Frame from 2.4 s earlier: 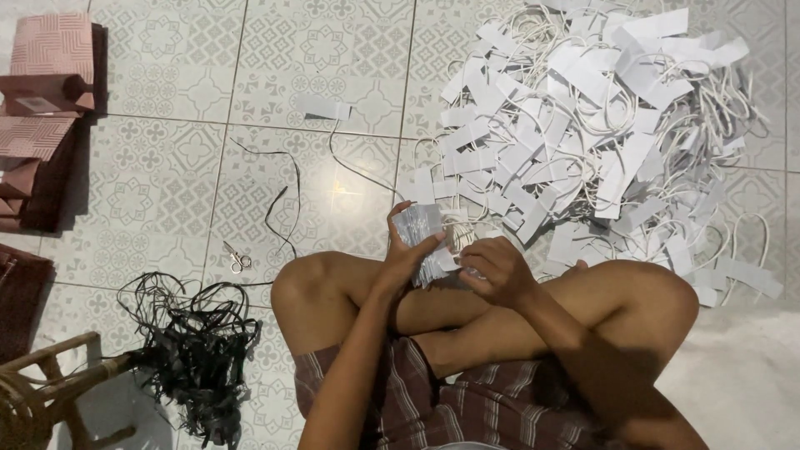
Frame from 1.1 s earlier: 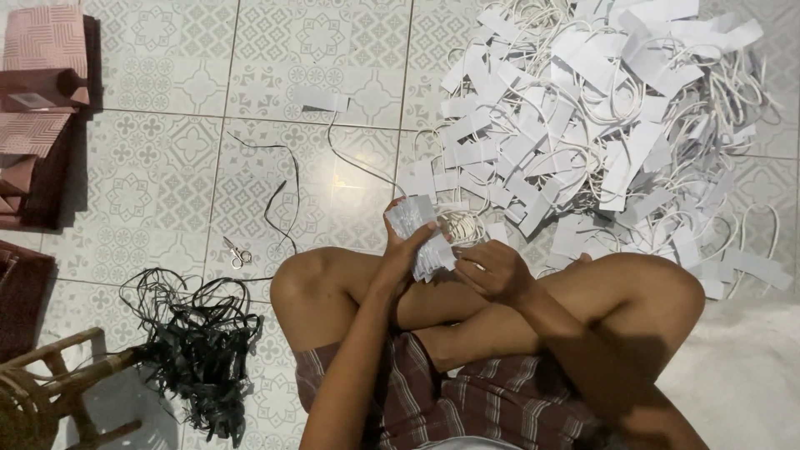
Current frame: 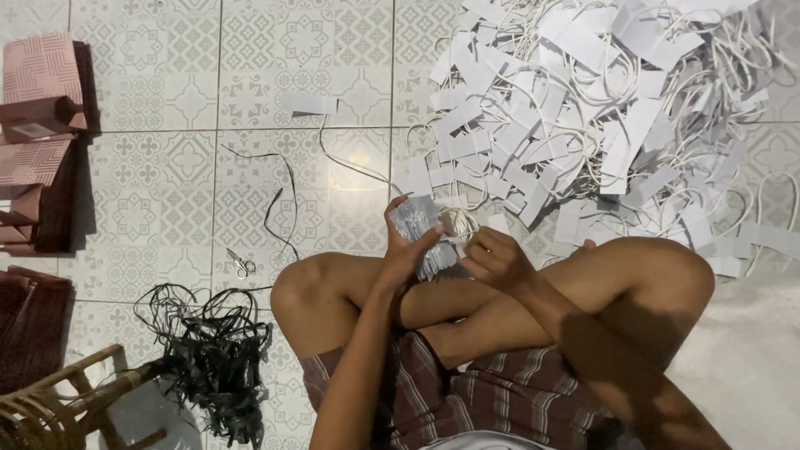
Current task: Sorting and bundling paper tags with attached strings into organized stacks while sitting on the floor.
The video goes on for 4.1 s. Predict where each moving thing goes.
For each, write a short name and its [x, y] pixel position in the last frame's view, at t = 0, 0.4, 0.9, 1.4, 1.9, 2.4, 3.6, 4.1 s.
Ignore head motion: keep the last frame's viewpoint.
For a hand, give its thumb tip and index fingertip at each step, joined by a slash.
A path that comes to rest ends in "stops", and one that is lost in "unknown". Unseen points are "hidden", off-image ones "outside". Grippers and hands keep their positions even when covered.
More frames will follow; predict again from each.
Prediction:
bundle of white paper tags with string loops: [432, 234] [432, 234] [447, 252] [442, 240] [440, 250] [455, 244] [416, 246] [417, 253]
left hand: [448, 227]/[410, 196] [446, 225]/[408, 196] [465, 254]/[443, 203] [443, 239]/[440, 220] [427, 259]/[439, 221] [436, 250]/[429, 200] [423, 208]/[424, 221] [436, 214]/[431, 223]
right hand: [457, 251]/[467, 259] [446, 259]/[460, 257] [454, 249]/[454, 216] [457, 247]/[463, 197] [466, 242]/[460, 219] [488, 227]/[477, 186] [410, 279]/[412, 201] [412, 270]/[407, 238]

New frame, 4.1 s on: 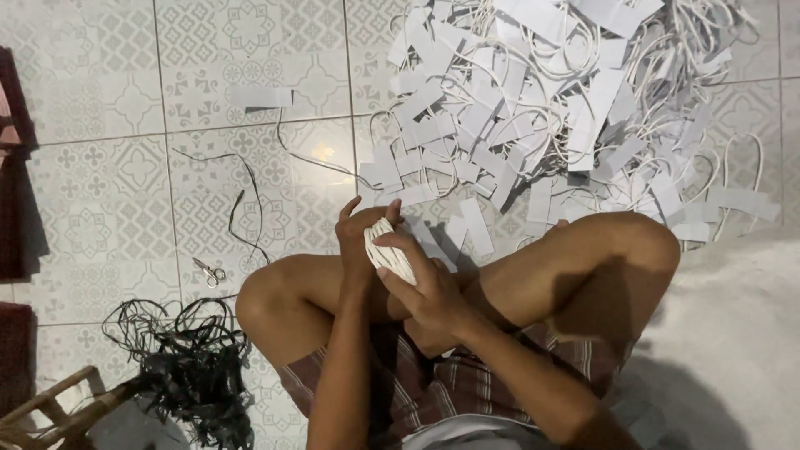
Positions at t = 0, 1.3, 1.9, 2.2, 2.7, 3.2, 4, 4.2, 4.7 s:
bundle of white paper tags with string loops: [389, 252] [439, 212] [380, 202] [397, 213] [412, 220] [414, 225] [392, 206] [388, 206] [395, 209]
left hand: [406, 208]/[402, 218] [402, 215]/[398, 191] [359, 205]/[327, 189] [414, 221]/[372, 176] [424, 224]/[407, 172] [432, 238]/[399, 171] [394, 195]/[374, 185] [388, 193]/[375, 186] [410, 200]/[376, 173]
right hand: [383, 274]/[375, 241] [500, 185]/[491, 159] [435, 173]/[447, 160] [419, 273]/[408, 188] [426, 261]/[407, 195] [420, 280]/[402, 200] [406, 249]/[402, 192] [405, 254]/[397, 205] [412, 245]/[403, 197]

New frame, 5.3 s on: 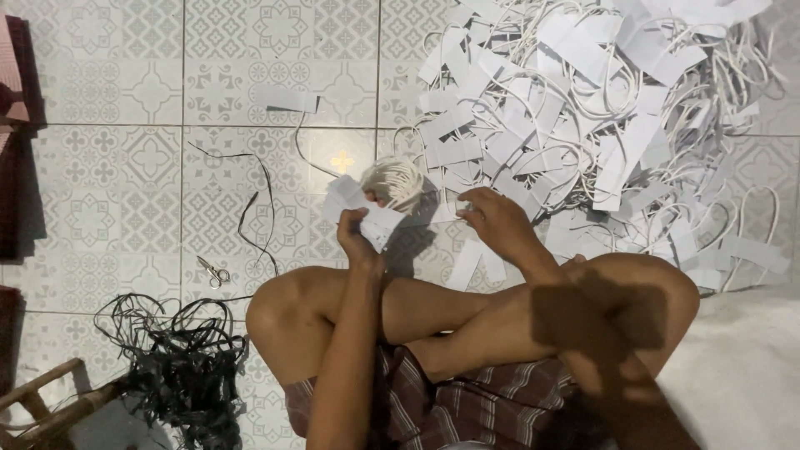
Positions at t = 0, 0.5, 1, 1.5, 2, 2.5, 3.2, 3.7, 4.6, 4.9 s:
bundle of white paper tags with string loops: [376, 201] [363, 199] [371, 205] [383, 204] [396, 211] [417, 213] [419, 209] [442, 250] [445, 199] [429, 200]
white paper tag with string loop: hidden [428, 205] [471, 176] [479, 173] [441, 211] hidden hidden hidden hidden hidden
left hand: [364, 203]/[366, 190] [349, 202]/[355, 191] [358, 204]/[364, 193] [378, 205]/[364, 184] [412, 204]/[390, 174] [425, 219]/[391, 177] [425, 221]/[389, 176] [443, 260]/[443, 202] [458, 221]/[443, 217] [454, 219]/[442, 217]
right hand: [464, 216]/[458, 201] [453, 221]/[451, 215] [527, 178]/[517, 179] [535, 173]/[524, 165] [490, 189]/[480, 183] [430, 234]/[449, 186] [441, 223]/[457, 174] [450, 248]/[440, 214] [467, 205]/[475, 194] [427, 242]/[434, 234]

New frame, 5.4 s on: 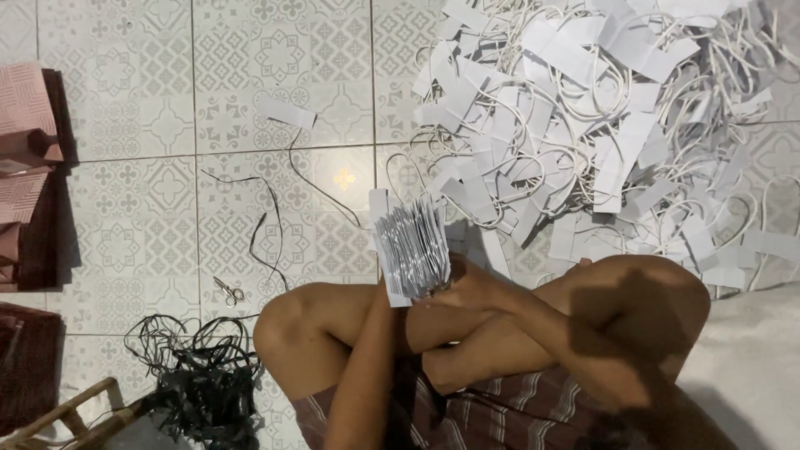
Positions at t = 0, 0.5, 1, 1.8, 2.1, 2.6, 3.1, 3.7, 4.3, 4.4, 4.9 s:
bundle of white paper tags with string loops: [412, 247] [409, 253] [410, 240] [419, 244] [436, 224] [436, 212] [451, 221] [455, 227] [457, 229] [453, 230] [452, 210]
left hand: [423, 259]/[419, 256] [409, 293]/[409, 289] [397, 292]/[398, 291] [431, 227]/[428, 232] [434, 229]/[429, 234] [429, 223]/[426, 238] [471, 286]/[466, 274] [477, 293]/[473, 280] [477, 294]/[476, 286] [469, 292]/[470, 284] [446, 247]/[442, 222]
right hand: [423, 300]/[417, 288] [417, 296]/[421, 284] [407, 288]/[410, 284] [421, 283]/[425, 278] [440, 240]/[472, 253] [433, 227]/[442, 231] [460, 226]/[465, 214] [498, 259]/[497, 242] [457, 235]/[455, 214] [456, 237]/[455, 214] [462, 214]/[460, 228]

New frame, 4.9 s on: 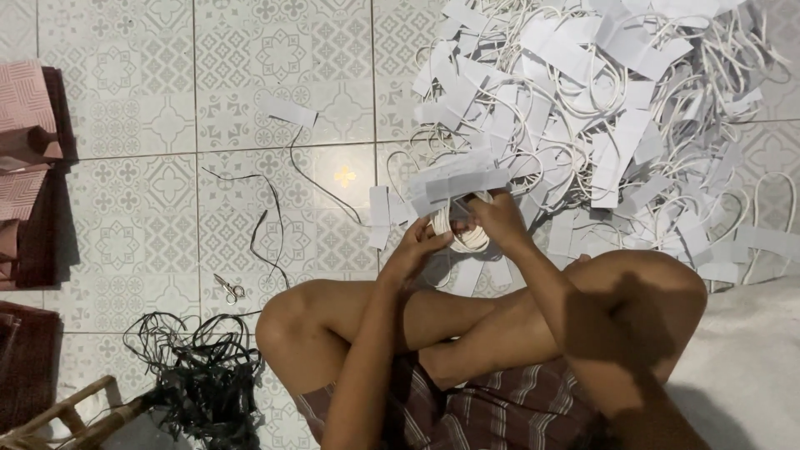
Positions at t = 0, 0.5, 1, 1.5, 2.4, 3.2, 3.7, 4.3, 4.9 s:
bundle of white paper tags with string loops: [458, 200] [448, 253] [464, 244] [431, 208] [477, 198] [482, 289] [476, 319] [469, 364] [467, 436]
left hand: [452, 237]/[447, 212] [405, 225]/[418, 216] [461, 261]/[443, 218] [435, 217]/[412, 203] [459, 244]/[450, 210] [402, 274]/[444, 239] [480, 383]/[443, 305] [460, 396]/[452, 363] [444, 447]/[459, 413]
right hand: [467, 204]/[466, 218] [464, 246]/[457, 240] [479, 233]/[462, 222] [464, 199]/[466, 185] [435, 218]/[444, 206] [448, 329]/[453, 292] [456, 366]/[454, 332] [458, 438]/[464, 387] outside/[534, 354]

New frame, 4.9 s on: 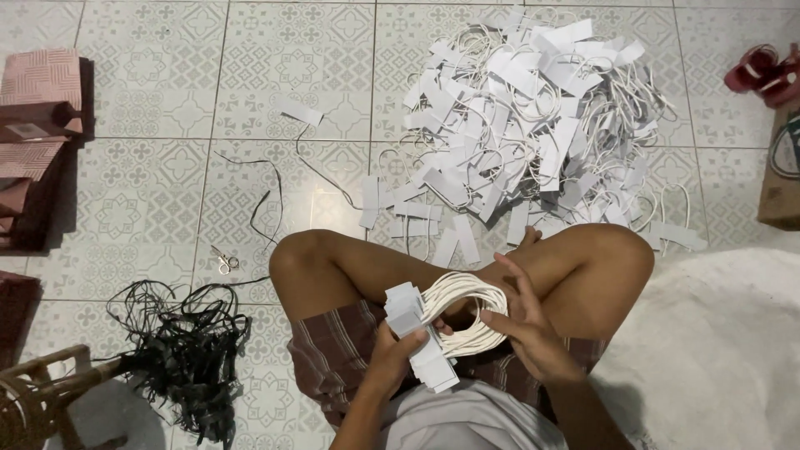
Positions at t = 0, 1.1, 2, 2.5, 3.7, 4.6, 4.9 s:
bundle of white paper tags with string loops: [442, 325] [387, 312] [345, 265] [353, 270] [388, 287] [400, 305] [396, 279]
white paper tag with string loop: [415, 235] [415, 235] [409, 234] [451, 241] hidden hidden hidden
left hand: [423, 337]/[435, 319] [363, 333]/[386, 312] [307, 275]/[340, 270] [326, 277]/[349, 266] [358, 295]/[389, 283] [381, 309]/[403, 292] [400, 301]/[398, 276]
right hand: [485, 321]/[495, 255] [430, 273]/[411, 258] [412, 259]/[408, 255] [500, 246]/[501, 242] [446, 278]/[449, 266] [421, 296]/[421, 268] [425, 282]/[433, 237]

